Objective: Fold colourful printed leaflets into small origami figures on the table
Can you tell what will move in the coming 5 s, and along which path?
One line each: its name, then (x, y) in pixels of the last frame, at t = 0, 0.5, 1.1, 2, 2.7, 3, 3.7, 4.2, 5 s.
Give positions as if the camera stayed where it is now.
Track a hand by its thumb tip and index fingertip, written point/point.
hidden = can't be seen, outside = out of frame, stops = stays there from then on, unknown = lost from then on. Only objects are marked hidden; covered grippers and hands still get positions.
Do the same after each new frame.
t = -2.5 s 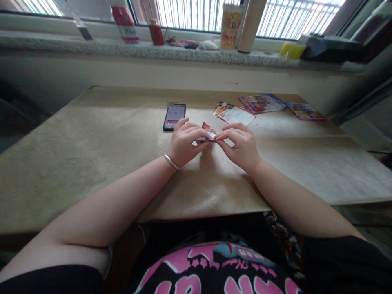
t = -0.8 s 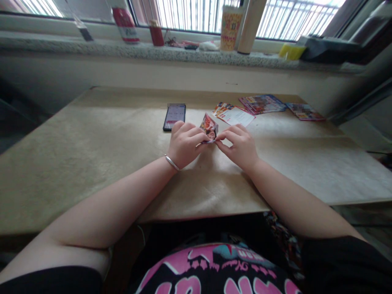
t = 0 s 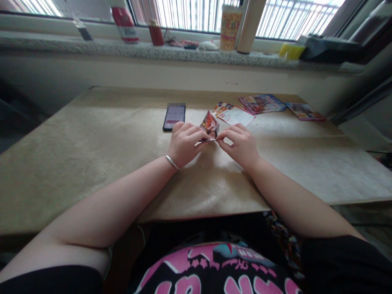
colourful folded leaflet: (209, 127) (209, 128) (208, 127) (212, 130) (212, 133) stops
left hand: (212, 141)/(208, 140) (212, 141)/(208, 140) (211, 139)/(205, 139) (197, 129)/(200, 130) (196, 134)/(203, 138) (197, 141)/(204, 132) (207, 153)/(215, 145) (213, 158)/(215, 153) (210, 151)/(212, 153)
right hand: (218, 139)/(218, 142) (220, 139)/(219, 141) (224, 136)/(223, 138) (225, 137)/(225, 138) (230, 129)/(235, 121) (226, 134)/(227, 126) (231, 141)/(227, 142) (224, 148)/(222, 147) (222, 139)/(223, 140)

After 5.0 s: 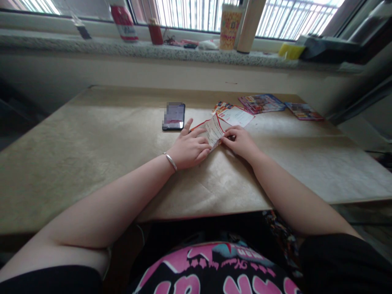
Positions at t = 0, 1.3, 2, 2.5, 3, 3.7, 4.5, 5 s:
colourful folded leaflet: (213, 132) (212, 130) (213, 138) (212, 139) (213, 137) (212, 145) (209, 143) (208, 140)
left hand: (209, 151)/(211, 153) (211, 153)/(217, 149) (213, 158)/(218, 155) (213, 159)/(218, 157) (212, 157)/(215, 151) (213, 163)/(215, 124) (210, 156)/(214, 118) (210, 150)/(210, 114)
right hand: (221, 139)/(222, 140) (225, 130)/(232, 129) (220, 136)/(226, 137) (217, 141)/(223, 142) (221, 137)/(225, 142) (218, 143)/(220, 146) (217, 141)/(216, 142) (213, 145)/(212, 137)

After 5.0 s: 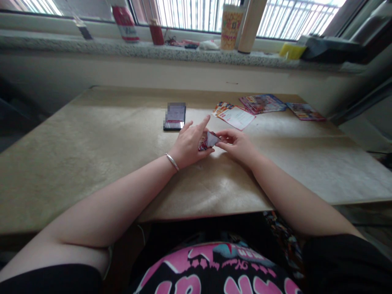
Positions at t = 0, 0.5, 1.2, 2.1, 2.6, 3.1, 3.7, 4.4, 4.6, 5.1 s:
colourful folded leaflet: (209, 140) (210, 140) (211, 136) (213, 129) (213, 133) (212, 135) (213, 132) stops
left hand: (211, 150)/(211, 114) (211, 153)/(210, 114) (209, 146)/(214, 126) (212, 137)/(210, 135) (212, 140)/(210, 138) (213, 142)/(211, 142) (213, 142)/(208, 144) (214, 143)/(210, 143) (213, 141)/(209, 146) (213, 142)/(208, 146)
right hand: (214, 145)/(213, 138) (213, 143)/(212, 137) (216, 139)/(215, 138) (222, 136)/(220, 137) (220, 138)/(219, 140) (216, 143)/(215, 144) (215, 143)/(213, 144) (217, 142)/(216, 145) stops

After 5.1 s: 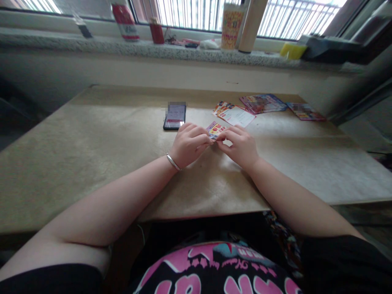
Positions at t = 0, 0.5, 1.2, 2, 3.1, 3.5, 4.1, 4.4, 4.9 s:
left hand: (214, 142)/(209, 146) (214, 141)/(209, 145) (202, 135)/(205, 135) (200, 143)/(206, 128) (212, 150)/(211, 148) (213, 156)/(215, 149) (211, 151)/(215, 148) stops
right hand: (219, 140)/(218, 142) (220, 139)/(219, 140) (225, 134)/(225, 134) (225, 131)/(229, 119) (227, 143)/(225, 145) (223, 148)/(221, 147) (219, 142)/(219, 144) (220, 141)/(220, 141) (222, 137)/(224, 138)

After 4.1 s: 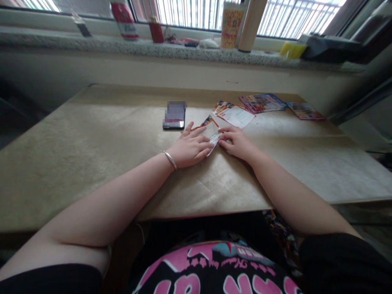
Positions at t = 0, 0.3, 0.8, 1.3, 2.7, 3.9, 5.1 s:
colourful folded leaflet: (212, 133) (212, 133) (212, 133) (215, 138) (216, 138) (215, 144) (218, 142)
left hand: (210, 150)/(215, 147) (210, 149)/(215, 147) (210, 149)/(213, 148) (210, 159)/(219, 155) (211, 157)/(218, 152) (213, 161)/(217, 137) (215, 160)/(219, 146)
right hand: (219, 142)/(218, 144) (219, 140)/(219, 140) (221, 137)/(223, 137) (223, 134)/(228, 133) (221, 140)/(228, 143) (216, 141)/(220, 142) (222, 139)/(223, 141)

